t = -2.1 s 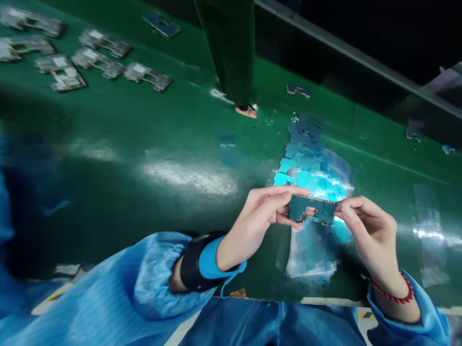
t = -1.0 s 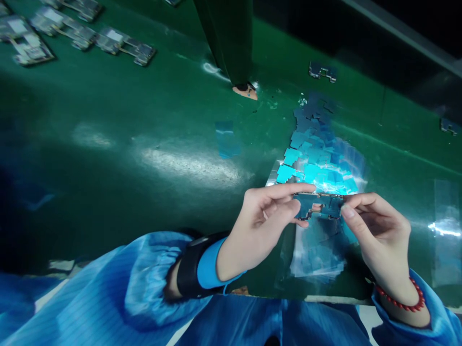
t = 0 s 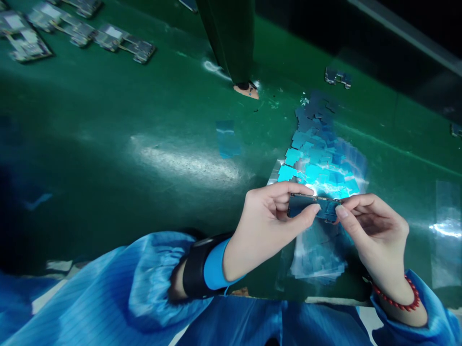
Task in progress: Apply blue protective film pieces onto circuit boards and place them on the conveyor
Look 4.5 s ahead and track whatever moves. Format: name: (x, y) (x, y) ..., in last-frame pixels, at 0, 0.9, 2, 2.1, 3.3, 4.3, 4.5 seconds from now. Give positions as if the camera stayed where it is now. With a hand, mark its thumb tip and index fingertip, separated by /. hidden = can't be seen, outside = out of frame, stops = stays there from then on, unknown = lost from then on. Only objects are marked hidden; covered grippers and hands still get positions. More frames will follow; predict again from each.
notched circuit board with metal shields: (314, 207) (321, 198) (298, 145) (296, 145) (295, 152) (294, 165) (293, 163)
blue protective film piece: (315, 208) (322, 206) (299, 146) (298, 146) (296, 153) (296, 159) (296, 158)
left hand: (321, 207)/(318, 200) (325, 194)/(324, 201) (288, 161)/(289, 116) (285, 157)/(286, 115) (280, 143)/(286, 127) (294, 159)/(302, 129) (295, 159)/(302, 130)
right hand: (334, 209)/(342, 214) (327, 183)/(320, 177) (319, 161)/(322, 134) (318, 161)/(321, 135) (314, 169)/(318, 149) (303, 164)/(300, 158) (303, 163)/(301, 160)

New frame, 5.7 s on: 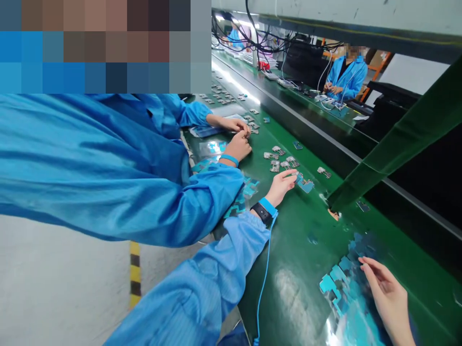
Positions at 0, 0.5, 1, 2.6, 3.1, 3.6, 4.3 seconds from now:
notched circuit board with metal shields: (305, 182) (306, 187) (306, 187) (305, 189) (306, 190) (338, 230) (348, 258)
blue protective film piece: (305, 185) (307, 189) (306, 189) (306, 191) (306, 192) (339, 235) (349, 263)
left hand: (297, 174)/(298, 173) (300, 179)/(300, 176) (301, 182)/(299, 174) (298, 177)/(299, 176) (298, 177)/(299, 178) (333, 226)/(334, 218) (345, 269)/(351, 251)

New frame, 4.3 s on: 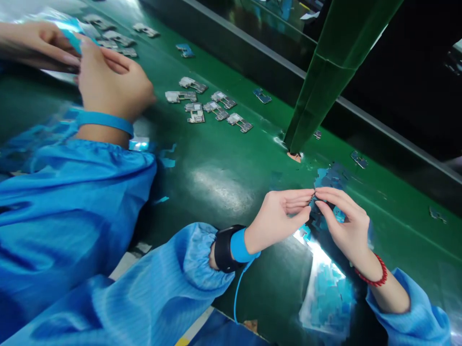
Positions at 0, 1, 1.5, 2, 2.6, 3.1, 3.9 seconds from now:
notched circuit board with metal shields: (315, 201) (314, 204) (313, 204) (313, 203) (308, 204) (309, 202) (301, 205)
left hand: (313, 212)/(317, 192) (314, 206)/(317, 197) (311, 201)/(315, 200) (304, 189)/(306, 185) (307, 193)/(311, 194) (311, 197)/(316, 190) (301, 202)/(313, 195)
right hand: (321, 202)/(315, 200) (322, 204)/(318, 209) (319, 208)/(316, 213) (326, 222)/(326, 231) (314, 218)/(316, 212) (315, 211)/(332, 206) (305, 217)/(299, 193)

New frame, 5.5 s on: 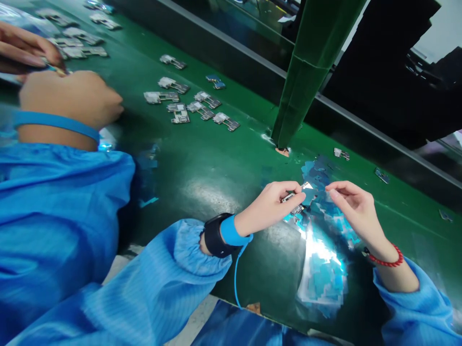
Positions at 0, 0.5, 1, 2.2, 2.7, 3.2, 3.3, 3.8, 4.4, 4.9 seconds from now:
notched circuit board with metal shields: (302, 196) (294, 199) (296, 195) (283, 198) (272, 182) (302, 197) (304, 195) (303, 196) (305, 212) (310, 239)
blue protective film piece: (322, 197) (328, 203) (332, 194) (309, 192) (340, 200) (354, 215) (378, 186) (359, 165) (338, 143) (211, 136)
notched circuit board with silver shields: (341, 154) (341, 154) (341, 154) (341, 154) (341, 154) (341, 154) (341, 154) (373, 155) (354, 173) (236, 166)
left hand: (306, 197)/(297, 206) (306, 205)/(303, 206) (298, 191)/(295, 180) (298, 181)/(295, 190) (279, 157)/(283, 169) (303, 185)/(297, 187) (305, 185)/(298, 188) (305, 185)/(297, 189) (309, 209)/(300, 203) (312, 232)/(307, 220)
right hand: (327, 192)/(327, 192) (337, 199)/(337, 202) (341, 190)/(336, 192) (316, 193)/(315, 194) (345, 207)/(345, 209) (364, 218)/(363, 220) (382, 196)/(379, 200) (371, 155)/(369, 156) (354, 151)/(357, 153) (232, 134)/(237, 140)

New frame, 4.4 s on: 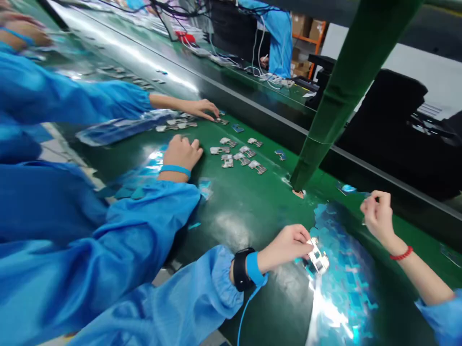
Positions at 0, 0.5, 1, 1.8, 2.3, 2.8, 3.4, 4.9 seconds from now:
notched circuit board with metal shields: (316, 257) (319, 288) (326, 248) (331, 263) stops
blue protective film piece: (349, 190) (248, 182) (341, 262) (333, 268) stops
notched circuit board with silver shields: (365, 221) (261, 204) stops
left hand: (320, 253)/(312, 246) (322, 280)/(318, 266) (319, 249)/(326, 237) (318, 261)/(328, 250) (315, 261)/(329, 252) (314, 259)/(330, 250) (314, 258)/(330, 249) (319, 258)/(326, 250)
right hand: (365, 199)/(368, 201) (262, 181)/(265, 185) (354, 276)/(355, 287) (349, 282)/(350, 291) (348, 283)/(350, 292) (347, 283)/(347, 289) (347, 282)/(347, 288) (344, 278)/(345, 286)

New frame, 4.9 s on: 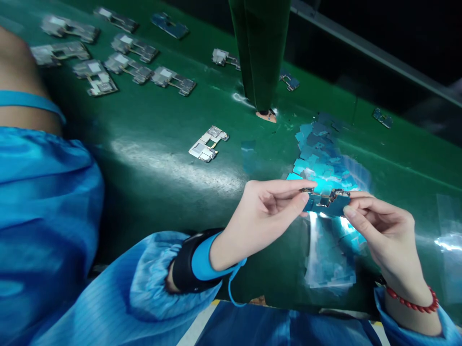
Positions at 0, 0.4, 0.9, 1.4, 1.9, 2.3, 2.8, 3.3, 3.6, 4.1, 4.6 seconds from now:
notched circuit board with metal shields: (326, 201) (324, 199) (325, 199) (325, 198) (322, 196) (315, 188) (269, 234) (259, 274) stops
blue protective film piece: (327, 205) (326, 204) (327, 203) (329, 203) (326, 200) (332, 209) (356, 198) (340, 201) (337, 198) (326, 200) (330, 206)
left hand: (310, 200)/(319, 187) (315, 205)/(315, 186) (315, 203)/(317, 186) (314, 202)/(315, 183) (307, 192)/(320, 177) (302, 188)/(311, 171) (290, 188)/(292, 202) (318, 201)/(303, 211) (318, 202)/(305, 213) (324, 218)/(306, 234) (323, 213)/(324, 213)
right hand: (344, 211)/(345, 219) (342, 210)/(344, 219) (343, 211)/(346, 218) (347, 212)/(348, 214) (345, 208)/(346, 213) (346, 221)/(348, 226) (366, 206)/(364, 213) (353, 211)/(353, 214) (357, 206)/(356, 206) (328, 214)/(325, 218) (339, 211)/(334, 217)

